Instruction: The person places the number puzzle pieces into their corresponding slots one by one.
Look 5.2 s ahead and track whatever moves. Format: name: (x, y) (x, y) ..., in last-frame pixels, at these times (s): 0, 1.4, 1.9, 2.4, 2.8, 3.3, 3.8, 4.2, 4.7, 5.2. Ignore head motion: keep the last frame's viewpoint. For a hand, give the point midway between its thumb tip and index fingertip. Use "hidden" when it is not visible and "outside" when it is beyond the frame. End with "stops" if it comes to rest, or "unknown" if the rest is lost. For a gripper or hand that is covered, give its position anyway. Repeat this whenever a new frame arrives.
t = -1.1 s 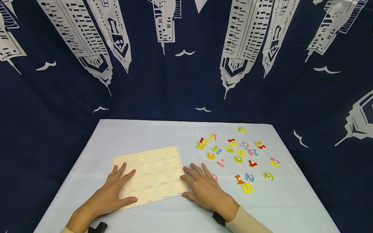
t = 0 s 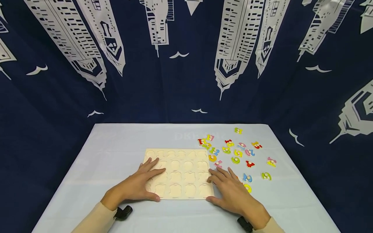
pink number 0 piece: hidden (216, 172) (182, 162) (162, 157) (153, 157) stops
right hand: (212, 192) (220, 173) (186, 161) (166, 156) (158, 156) stops

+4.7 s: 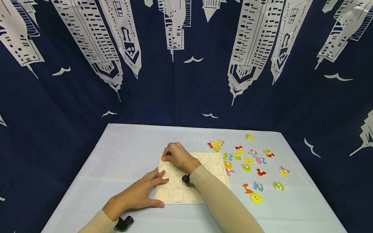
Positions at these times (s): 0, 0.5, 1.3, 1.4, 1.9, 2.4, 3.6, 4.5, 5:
orange number 1 piece: (248, 189) (248, 189) (248, 189) (248, 189) (248, 189) (248, 190) (198, 166) (175, 159) (175, 160)
right hand: (167, 158) (168, 158) (210, 164) (219, 168) (246, 187) (249, 191) (202, 165) (179, 159) (178, 158)

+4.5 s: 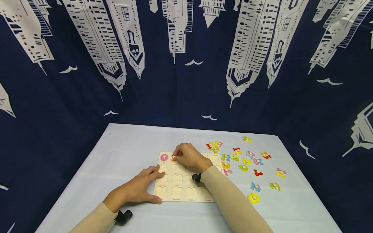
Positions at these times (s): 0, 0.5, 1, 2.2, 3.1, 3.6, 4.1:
blue number 2 piece: (256, 187) (256, 187) (256, 187) (256, 187) (254, 185) (248, 183) (229, 168)
right hand: (179, 158) (178, 157) (179, 159) (243, 174) (257, 186) (252, 182) (233, 168)

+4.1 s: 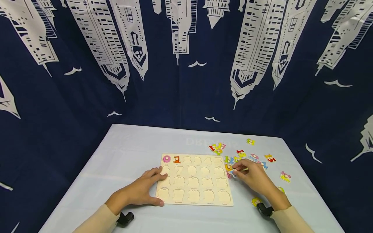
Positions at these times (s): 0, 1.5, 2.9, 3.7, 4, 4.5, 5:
blue number 2 piece: (232, 171) (187, 160) stops
green number 3 piece: (282, 190) (282, 190) (282, 190) (279, 190) (278, 190) (275, 190) (255, 180)
right hand: (237, 171) (190, 159) (227, 169) (280, 189) (282, 190) (277, 189) (257, 179)

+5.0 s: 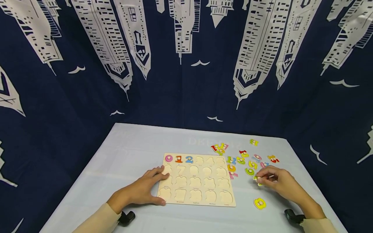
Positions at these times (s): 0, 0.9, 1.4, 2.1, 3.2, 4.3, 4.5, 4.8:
green number 3 piece: (258, 181) (222, 164) (206, 159) (200, 160) stops
red number 4 piece: (266, 177) (266, 177) (266, 177) (266, 177) hidden (263, 176) (259, 171) (245, 166)
right hand: (260, 180) (224, 163) (210, 159) (203, 160) (240, 164) (267, 175) (263, 171) (248, 166)

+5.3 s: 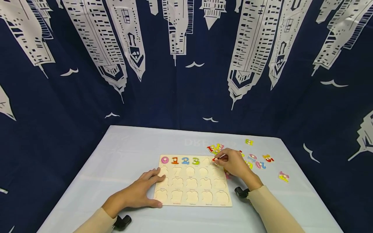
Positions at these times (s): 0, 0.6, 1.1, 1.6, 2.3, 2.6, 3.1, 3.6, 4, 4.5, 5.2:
red number 4 piece: (215, 161) (205, 161) stops
yellow number 5 piece: (250, 165) (250, 165) (250, 165) (250, 165) (250, 165) (247, 164) (245, 161) (232, 158) (220, 157) (216, 161) (216, 161)
right hand: (219, 161) (209, 162) (210, 162) (224, 160) (250, 164) (251, 165) (249, 162) (236, 158) (225, 157) (220, 161) (229, 157)

